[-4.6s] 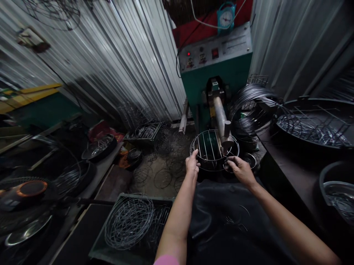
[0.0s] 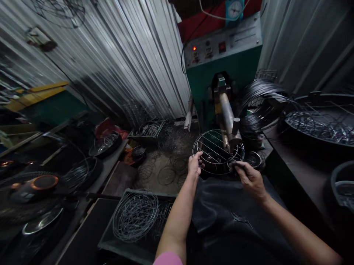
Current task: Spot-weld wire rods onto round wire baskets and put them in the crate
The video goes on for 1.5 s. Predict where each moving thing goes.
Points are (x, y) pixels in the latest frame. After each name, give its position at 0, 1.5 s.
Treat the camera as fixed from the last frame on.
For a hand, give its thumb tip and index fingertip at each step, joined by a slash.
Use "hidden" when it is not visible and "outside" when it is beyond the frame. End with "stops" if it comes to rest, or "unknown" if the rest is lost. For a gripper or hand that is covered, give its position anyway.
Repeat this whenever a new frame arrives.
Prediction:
right hand: (235, 168)/(231, 165) (234, 160)/(232, 160)

